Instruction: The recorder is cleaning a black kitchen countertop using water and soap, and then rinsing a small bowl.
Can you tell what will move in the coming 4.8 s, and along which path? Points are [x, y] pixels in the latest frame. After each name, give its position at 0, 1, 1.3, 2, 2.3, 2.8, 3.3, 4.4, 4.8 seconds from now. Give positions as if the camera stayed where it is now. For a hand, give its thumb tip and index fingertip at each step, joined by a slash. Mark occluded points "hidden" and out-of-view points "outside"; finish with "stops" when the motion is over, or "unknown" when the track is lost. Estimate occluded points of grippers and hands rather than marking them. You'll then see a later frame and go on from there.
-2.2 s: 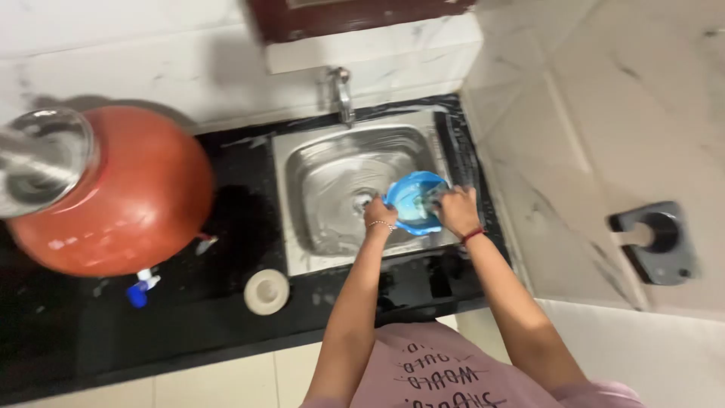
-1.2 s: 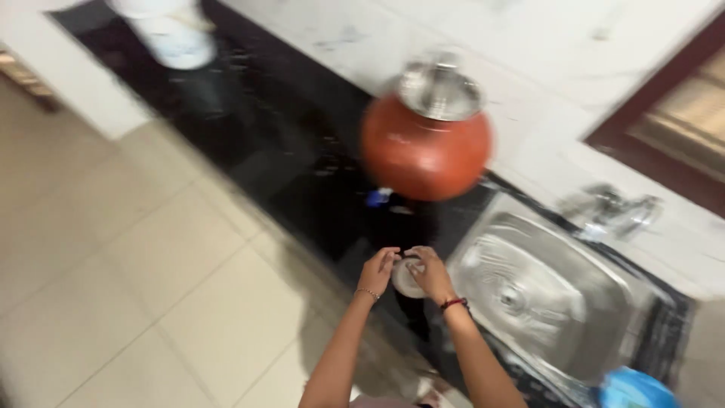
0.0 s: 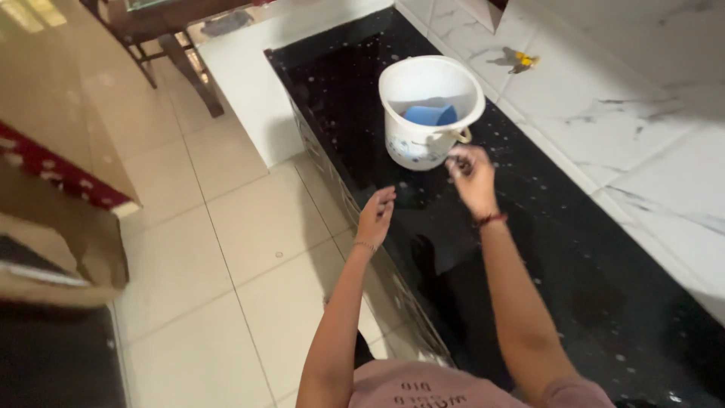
white plastic bucket: [428, 111] [442, 125] [445, 130] [458, 133] stops
blue plastic mug: [429, 116] [417, 127] [431, 76] outside [331, 17] outside outside outside outside
left hand: [391, 200]/[392, 188] [405, 78]/[410, 73] [411, 74]/[416, 67] [379, 36]/[392, 47] [363, 72]/[368, 80] [353, 37]/[352, 19] [398, 53]/[412, 42] [457, 21]/[463, 7] outside
right hand: [451, 162]/[452, 152] [410, 128]/[418, 123] [423, 101]/[433, 105] [343, 14]/[357, 23] [325, 31]/[337, 35] [340, 16]/[351, 22] [369, 16]/[380, 20] outside outside

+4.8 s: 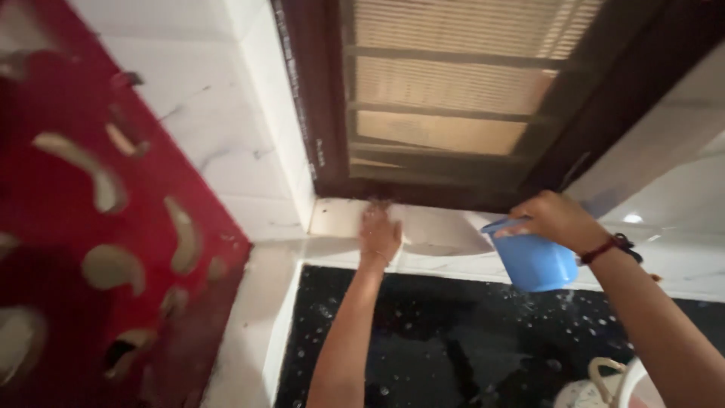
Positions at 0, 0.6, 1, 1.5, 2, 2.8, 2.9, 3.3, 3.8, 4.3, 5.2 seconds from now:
white plastic bucket: [617, 389] [617, 389] [617, 389] [617, 389] [617, 389] [617, 389] outside outside outside stops
blue plastic mug: [532, 256] [414, 239] [394, 236] [523, 243] [536, 251] outside outside outside outside [430, 393] [346, 336]
left hand: [393, 221]/[386, 207] [347, 214]/[325, 198] [373, 223]/[359, 199] [500, 237]/[498, 217] [537, 267]/[538, 252] [598, 388]/[585, 383] [620, 402]/[591, 384] outside/[594, 377] [634, 376]/[609, 324] outside/[401, 353] [359, 358]/[324, 300]
right hand: [503, 238]/[514, 221] [380, 229]/[390, 213] [362, 220]/[379, 211] [485, 202]/[505, 204] [532, 187]/[531, 201] outside/[666, 391] [640, 404]/[649, 385] [581, 393]/[578, 379] outside [472, 339]/[446, 324] [346, 336]/[339, 311]

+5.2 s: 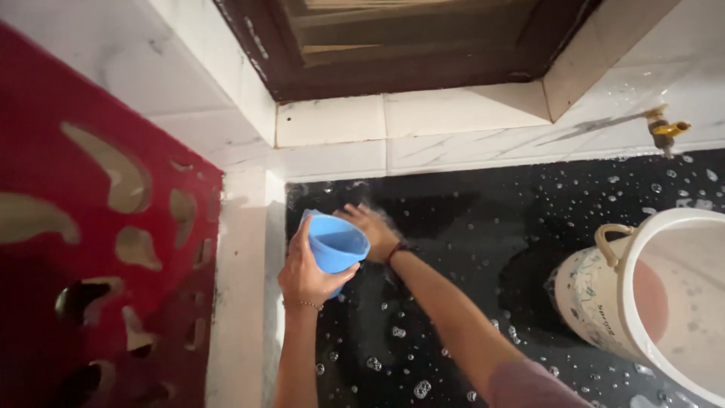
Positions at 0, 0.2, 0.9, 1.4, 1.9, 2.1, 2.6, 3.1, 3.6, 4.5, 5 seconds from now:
blue plastic mug: [336, 246] [360, 238] [377, 266] [368, 263] [330, 292] [323, 297] [348, 308] [387, 250] [376, 287] [419, 306] [444, 308]
left hand: [354, 265]/[305, 214] [378, 259]/[334, 201] [390, 287]/[361, 215] [384, 283]/[344, 213] [338, 297]/[287, 266] [331, 308]/[283, 278] [358, 328]/[298, 293] [389, 293]/[356, 271] [330, 346]/[289, 344] [458, 349]/[424, 329] [356, 365]/[316, 357]
right hand: [343, 245]/[332, 223] [396, 214]/[402, 189] [385, 234]/[389, 209] [378, 237]/[376, 213] [293, 207]/[293, 176] [288, 221]/[283, 191] [350, 240]/[350, 254] [372, 295]/[374, 273] [370, 333]/[372, 312] [412, 301]/[436, 286] [432, 296]/[448, 275]

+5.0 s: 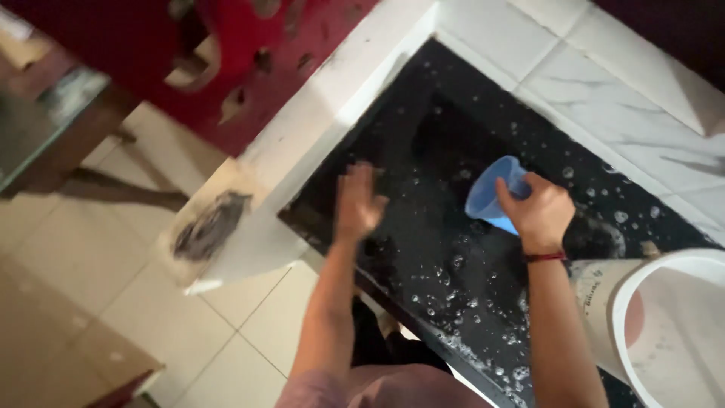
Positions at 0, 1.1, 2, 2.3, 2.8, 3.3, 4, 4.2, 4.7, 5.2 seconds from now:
white plastic bucket: [657, 326] [657, 326] [665, 302] [683, 273] [712, 239] [714, 198] [476, 103] [459, 86] [440, 131] [440, 131]
blue plastic mug: [498, 195] outside outside [673, 372] [683, 347] [660, 328] [637, 301] [619, 291] [580, 279] [707, 360]
left hand: [384, 197]/[366, 166] [578, 223]/[582, 221] outside outside outside outside [426, 88]/[423, 64] [397, 81]/[382, 69] [422, 251]/[417, 206] [629, 393]/[630, 369]
right hand: [500, 178]/[525, 175] outside outside [669, 342]/[663, 348] [674, 323]/[667, 336] [656, 317]/[652, 321] [649, 318]/[646, 328] [638, 310]/[636, 323] [605, 297]/[621, 303] [720, 379]/outside

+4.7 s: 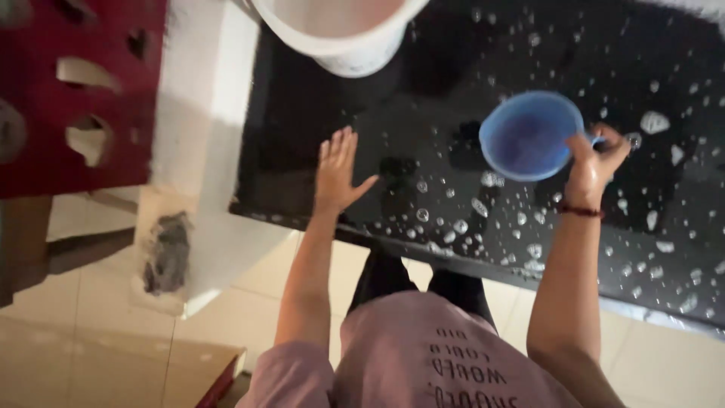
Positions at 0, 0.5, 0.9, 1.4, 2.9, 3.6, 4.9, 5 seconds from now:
blue plastic mug: [531, 136] [689, 161] outside [594, 63] [534, 43] stops
left hand: [376, 175]/[350, 133] [635, 217]/[633, 192] [605, 201]/[611, 171] [301, 169]/[266, 148] [645, 193]/[659, 163] outside [703, 289]/[724, 230] outside
right hand: [576, 138]/[594, 136] [724, 167]/outside outside [625, 89]/[616, 93] [659, 220]/[681, 200] outside outside outside

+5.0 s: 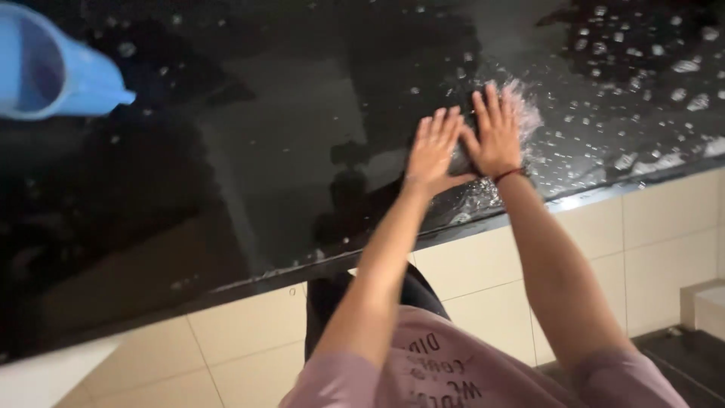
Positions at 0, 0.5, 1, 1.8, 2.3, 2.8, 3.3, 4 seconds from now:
blue plastic mug: [54, 66] [54, 66] [54, 66] outside [198, 50] [362, 58] [372, 70] [353, 147]
left hand: [471, 178]/[457, 115] [368, 146]/[372, 119] [131, 216]/[71, 212] outside outside [243, 43]/outside [72, 58]/outside [176, 111]/[154, 75]
right hand: [461, 130]/[477, 94] [400, 126]/[403, 108] [119, 99]/[150, 58] outside [197, 21]/[221, 64] [380, 69]/[384, 72] [383, 112]/[386, 105] [372, 175]/[367, 186]

